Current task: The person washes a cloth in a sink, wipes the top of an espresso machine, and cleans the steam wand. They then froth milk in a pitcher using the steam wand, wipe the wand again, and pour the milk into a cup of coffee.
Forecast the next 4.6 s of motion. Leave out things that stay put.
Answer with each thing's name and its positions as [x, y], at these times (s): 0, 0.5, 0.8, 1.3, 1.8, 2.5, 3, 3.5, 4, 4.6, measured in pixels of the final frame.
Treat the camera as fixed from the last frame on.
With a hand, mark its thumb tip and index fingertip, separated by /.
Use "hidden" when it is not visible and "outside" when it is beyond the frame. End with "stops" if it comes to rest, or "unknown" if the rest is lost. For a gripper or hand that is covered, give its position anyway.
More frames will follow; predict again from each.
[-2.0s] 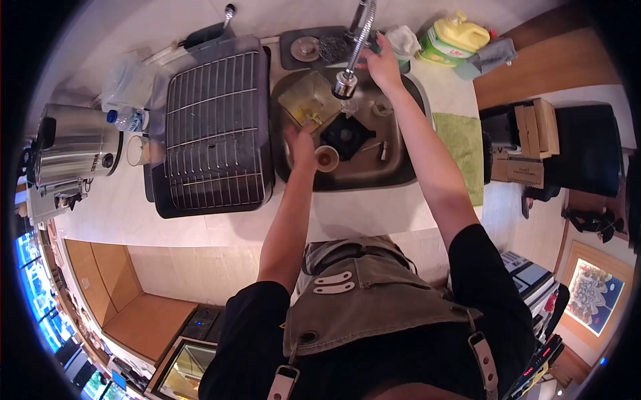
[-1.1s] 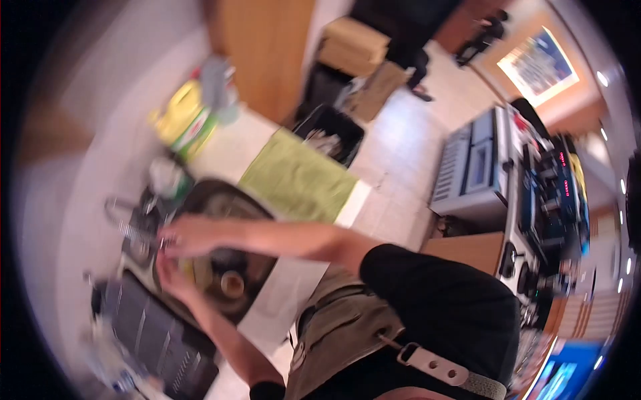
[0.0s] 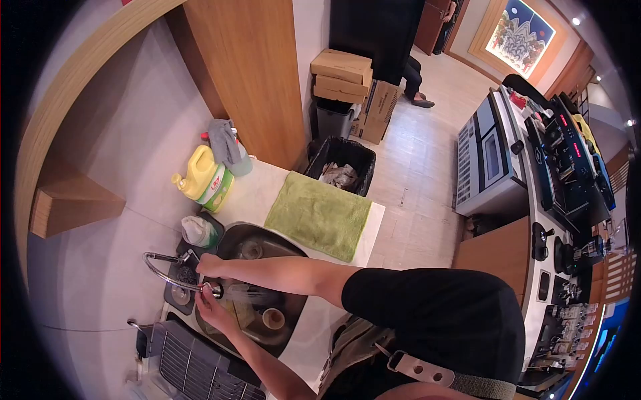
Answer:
clear plastic container: [239, 309] [239, 309] [239, 309] [226, 306] [226, 300] [220, 317] [219, 317] [224, 310] stops
chrome gooseneck faucet spout: [183, 285] [183, 285] [181, 284] [182, 280] [179, 286] [169, 290] [170, 289] [179, 294] stops
left hand: [205, 289]/[202, 284] [205, 289]/[201, 285] [205, 288]/[201, 284] [224, 320]/[211, 331] [224, 321]/[214, 328] [217, 330]/[201, 323] [213, 323]/[199, 322] [205, 312]/[195, 314] [232, 319]/[228, 315] [296, 303]/[266, 275]
right hand: [197, 270]/[202, 269] [192, 263]/[189, 257] [191, 264]/[187, 257] [206, 299]/[198, 287] [196, 312]/[193, 306] [196, 313]/[192, 308] [196, 313]/[191, 306] [200, 275]/[191, 273] [176, 255]/[170, 255] [301, 294]/[273, 264]

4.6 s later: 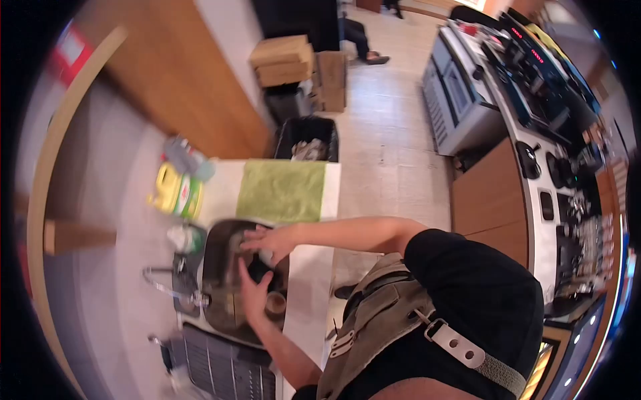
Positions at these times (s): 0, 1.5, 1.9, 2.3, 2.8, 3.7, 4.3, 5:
left hand: [272, 276]/[242, 258] [415, 104]/[414, 109] [420, 74]/[417, 78] [439, 56]/[433, 58] [434, 46]/[430, 47] [474, 36]/[475, 37] [492, 25]/[496, 29] [485, 43]/[488, 47]
right hand: [276, 267]/[245, 245] [448, 122]/[443, 124] [449, 95]/[444, 99] [455, 90]/[449, 91] [438, 77]/[436, 79] unknown

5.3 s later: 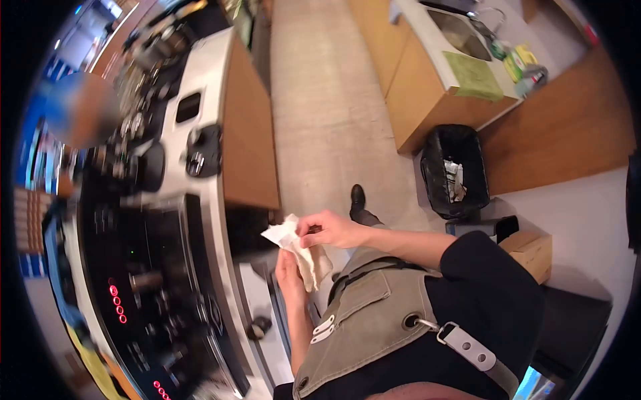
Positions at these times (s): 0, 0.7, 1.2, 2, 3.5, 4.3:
white cloth: [298, 248] [428, 14] [449, 29] [457, 47] [455, 43] [459, 50]
chrome gooseneck faucet spout: [479, 14] [479, 14] [490, 21] [487, 16] stops
left hand: [286, 251]/[295, 240] [427, 1]/[432, 9] [449, 19]/[454, 24] [457, 37]/[461, 43] [458, 28]/[459, 34] [464, 40]/[465, 47]
right hand: [299, 245]/[303, 244] [466, 30]/[469, 30] [475, 19]/[480, 21] [478, 23]/[482, 26] [468, 48]/[466, 56] [471, 58]/[466, 61]

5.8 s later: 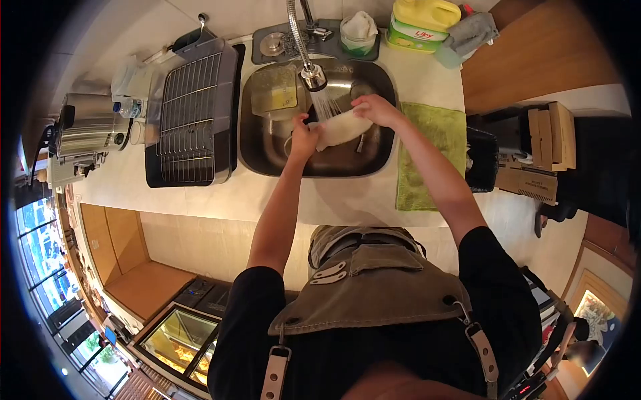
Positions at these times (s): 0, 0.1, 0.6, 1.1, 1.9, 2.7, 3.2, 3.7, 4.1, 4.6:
white cloth: [340, 128] [340, 126] [334, 126] [325, 125] [335, 131] [320, 108] [327, 114] [344, 147] hidden hidden
left hand: [324, 127]/[315, 123] [324, 133]/[316, 127] [324, 121]/[327, 125] [328, 130]/[327, 126] [334, 139]/[331, 136] [309, 97]/[323, 97] [315, 98]/[330, 97] [344, 142]/[346, 125] [342, 133]/[339, 130] [335, 143]/[333, 138]
right hand: [353, 116]/[354, 104] [353, 123]/[353, 108] [342, 122]/[351, 117] [326, 137]/[321, 130] [337, 135]/[339, 134] [319, 43]/[317, 41] [339, 107]/[338, 96] [350, 146]/[344, 143] [345, 149]/[341, 138] [336, 143]/[335, 132]

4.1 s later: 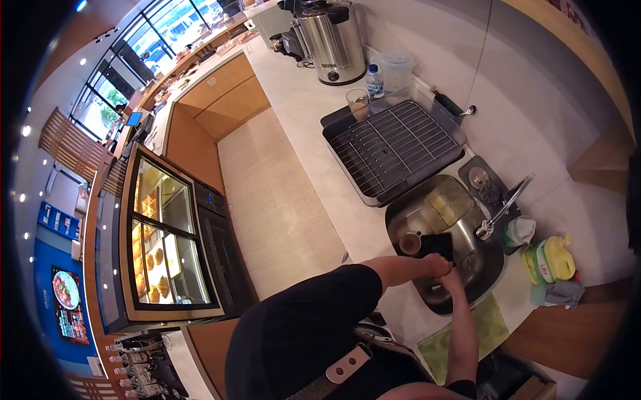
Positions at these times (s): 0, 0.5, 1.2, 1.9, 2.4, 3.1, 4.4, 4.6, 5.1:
white cloth: hidden hidden [456, 266] [466, 255] [458, 263] outside hidden hidden hidden
left hand: [444, 271]/[444, 267] [435, 271]/[436, 267] [442, 266]/[446, 255] [468, 245]/[468, 245] [464, 253]/[465, 259] [494, 398]/[492, 394] unknown
right hand: [434, 281]/[439, 271] [435, 271]/[441, 265] [449, 273]/[465, 272] [464, 269]/[468, 263] [463, 273]/[464, 274] outside outside outside outside

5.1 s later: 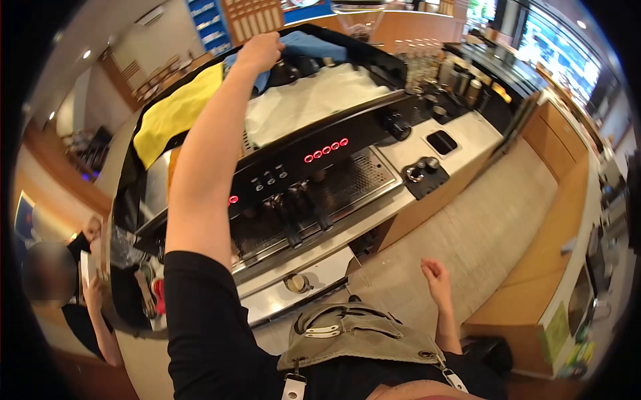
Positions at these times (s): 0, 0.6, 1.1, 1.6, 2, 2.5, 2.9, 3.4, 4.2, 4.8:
blue cloth: [285, 50] [354, 311] [393, 322] [467, 303] [460, 304] [495, 328] [441, 313] [396, 313] [402, 275] [357, 263]
left hand: [283, 46]/[278, 42] [401, 341]/[398, 327] [434, 299]/[443, 299] [486, 303]/[492, 304] [484, 287]/[492, 289] [489, 322]/[495, 313] [440, 296]/[441, 287] [384, 285]/[398, 281] [398, 274]/[411, 272] [340, 234]/[371, 243]
right hand: [425, 267]/[424, 260] [394, 305]/[397, 285] [413, 327]/[414, 313] [487, 293]/[477, 281] [466, 303]/[474, 286] [538, 275]/[525, 260] [453, 298]/[435, 284] [393, 317]/[385, 306] [410, 285]/[400, 264] [371, 319]/[383, 288]

